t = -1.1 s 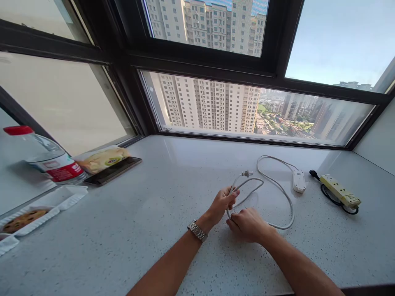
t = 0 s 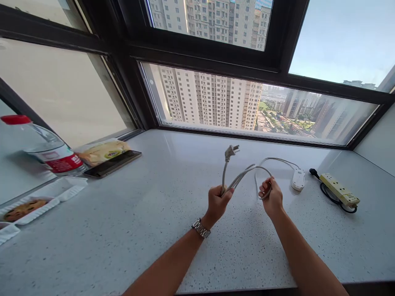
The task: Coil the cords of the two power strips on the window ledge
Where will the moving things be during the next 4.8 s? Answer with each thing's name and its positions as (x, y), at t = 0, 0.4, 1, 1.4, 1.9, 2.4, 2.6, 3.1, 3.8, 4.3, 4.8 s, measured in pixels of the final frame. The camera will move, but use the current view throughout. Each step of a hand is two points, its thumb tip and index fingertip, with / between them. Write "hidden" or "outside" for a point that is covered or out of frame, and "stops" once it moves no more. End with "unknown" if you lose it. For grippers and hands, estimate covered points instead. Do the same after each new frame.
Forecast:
white power strip with grey cord: (298, 179) (301, 180) (302, 181) (301, 181) (303, 182) (300, 208) (290, 209) (270, 209) (267, 208) (266, 216) (259, 210)
left hand: (234, 188)/(219, 200) (254, 206)/(246, 202) (197, 169)/(187, 183) (197, 176)/(182, 186) (205, 180)/(189, 189) (218, 179)/(202, 190) (221, 175)/(209, 190) (220, 174)/(223, 185) (219, 173)/(211, 188) (208, 167)/(203, 183) (207, 178)/(198, 165)
right hand: (271, 175)/(267, 183) (273, 179)/(249, 175) (262, 184)/(264, 175) (269, 182)/(271, 171) (274, 174)/(274, 169) (271, 169)/(269, 178) (262, 176)/(258, 182) (226, 201)/(226, 204) (220, 213)/(220, 201) (226, 215)/(226, 196) (234, 206)/(238, 191)

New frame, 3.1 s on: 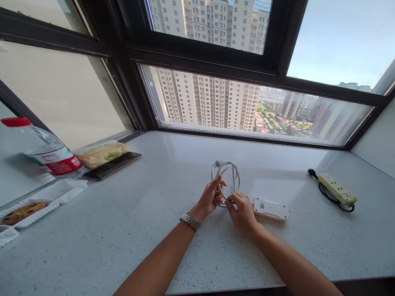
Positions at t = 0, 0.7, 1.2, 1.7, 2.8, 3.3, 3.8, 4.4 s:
white power strip with grey cord: (270, 209) (267, 208) (266, 216) (259, 210) (253, 195) (229, 206) (231, 209) (237, 207)
left hand: (220, 175)/(223, 185) (219, 173)/(211, 189) (209, 168)/(203, 184) (207, 179)/(198, 166) (219, 194)/(220, 178) (234, 194)/(237, 187) (234, 190)/(241, 185) (239, 217)/(247, 194)
right hand: (227, 201)/(226, 205) (220, 214)/(220, 201) (227, 215)/(226, 196) (234, 206)/(238, 192) (251, 202)/(239, 189) (236, 219)/(217, 209) (238, 221)/(224, 207) (255, 192)/(254, 185)

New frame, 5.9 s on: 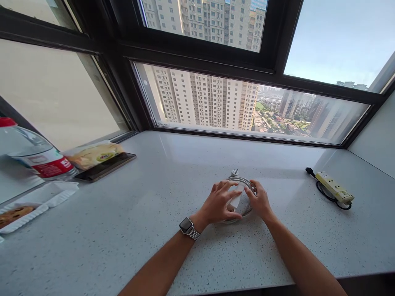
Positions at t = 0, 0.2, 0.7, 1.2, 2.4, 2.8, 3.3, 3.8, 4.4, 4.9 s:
white power strip with grey cord: (239, 202) (239, 202) (235, 199) (239, 192) (251, 183) (252, 181) (265, 172) (295, 160) stops
yellow power strip with black cord: (334, 188) (334, 188) (334, 188) (334, 188) (334, 188) (334, 188) (334, 188) (319, 191) (302, 195) (248, 205)
left hand: (241, 219)/(242, 193) (240, 217)/(243, 195) (233, 212)/(237, 187) (234, 192)/(233, 183) (241, 205)/(242, 188) (223, 186)/(230, 184) (224, 188)/(229, 186) (225, 189)/(230, 188) (228, 191)/(233, 191) (227, 190)/(234, 186)
right hand: (246, 187)/(247, 182) (246, 186)/(248, 181) (246, 188)/(248, 181) (234, 207)/(234, 189) (250, 187)/(249, 178) (233, 206)/(226, 199) (254, 184)/(249, 180) unknown

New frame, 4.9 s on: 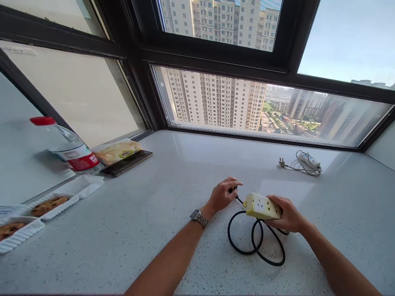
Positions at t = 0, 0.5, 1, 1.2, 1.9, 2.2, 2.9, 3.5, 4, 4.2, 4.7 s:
yellow power strip with black cord: (263, 207) (333, 198) (341, 205) (341, 204) (343, 202) (346, 203) (346, 203) (346, 206) (344, 205) (341, 204) (338, 204)
left hand: (237, 190)/(244, 186) (239, 194)/(241, 188) (241, 190)/(240, 194) (238, 189)/(233, 199) (254, 195)/(252, 209) (254, 200)/(253, 231) (222, 171)/(230, 171) (180, 172)/(182, 173) (226, 172)/(223, 188) (239, 179)/(239, 194) (236, 179)/(241, 192)
right hand: (267, 220)/(262, 202) (324, 194)/(334, 192) (250, 198)/(254, 195) (253, 195)/(255, 202) (286, 184)/(279, 194) (291, 186)/(285, 194) (239, 242)/(256, 242) (273, 210)/(282, 219) (283, 179)/(280, 184) (274, 189)/(269, 191) (243, 223)/(244, 225)

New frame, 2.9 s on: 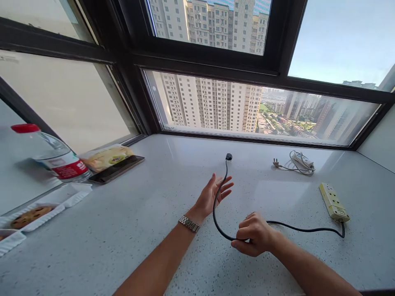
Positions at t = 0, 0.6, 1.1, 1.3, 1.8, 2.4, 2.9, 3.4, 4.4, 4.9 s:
yellow power strip with black cord: (334, 201) (334, 204) (329, 203) (327, 203) (327, 203) (326, 202) (310, 197) (307, 207) (319, 214) (297, 218)
left hand: (216, 174)/(225, 174) (174, 176)/(175, 177) (220, 175)/(217, 191) (233, 182)/(233, 197) (229, 182)/(235, 194) (212, 173)/(214, 192) (162, 167)/(171, 184) (218, 178)/(216, 198) (240, 207)/(223, 203) (245, 191)/(235, 203)
right hand: (233, 246)/(251, 245) (268, 212)/(278, 220) (277, 180)/(274, 185) (267, 191)/(263, 192) (238, 226)/(239, 228) (246, 219)/(245, 218) (268, 207)/(279, 213) (270, 183)/(270, 192) (274, 181)/(274, 186) (252, 192)/(254, 201)

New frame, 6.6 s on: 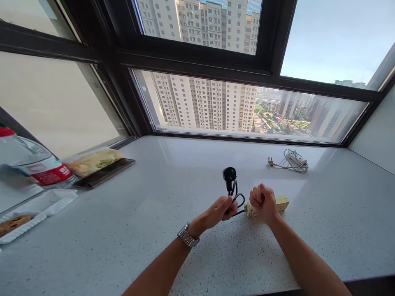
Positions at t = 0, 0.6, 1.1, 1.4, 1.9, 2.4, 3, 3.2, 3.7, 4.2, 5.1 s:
yellow power strip with black cord: (268, 206) (259, 207) (258, 208) (258, 205) (260, 204) (253, 203) (255, 203) (257, 202) (257, 198) (257, 206) (254, 203)
left hand: (234, 197)/(227, 216) (248, 205)/(239, 229) (244, 196)/(238, 224) (240, 192)/(235, 220) (230, 185)/(226, 204) (232, 193)/(222, 210) (246, 220)/(250, 208) (249, 227)/(259, 208) (244, 213)/(253, 195) (248, 216)/(252, 194) (253, 219)/(253, 194)
right hand: (261, 184)/(261, 202) (279, 172)/(272, 185) (272, 178)/(269, 183) (271, 177)/(269, 180) (272, 183)/(277, 192) (267, 185)/(266, 182) (267, 180)/(267, 191) (269, 179)/(270, 192) (269, 178)/(268, 189) (273, 177)/(265, 186) (264, 179)/(266, 192)

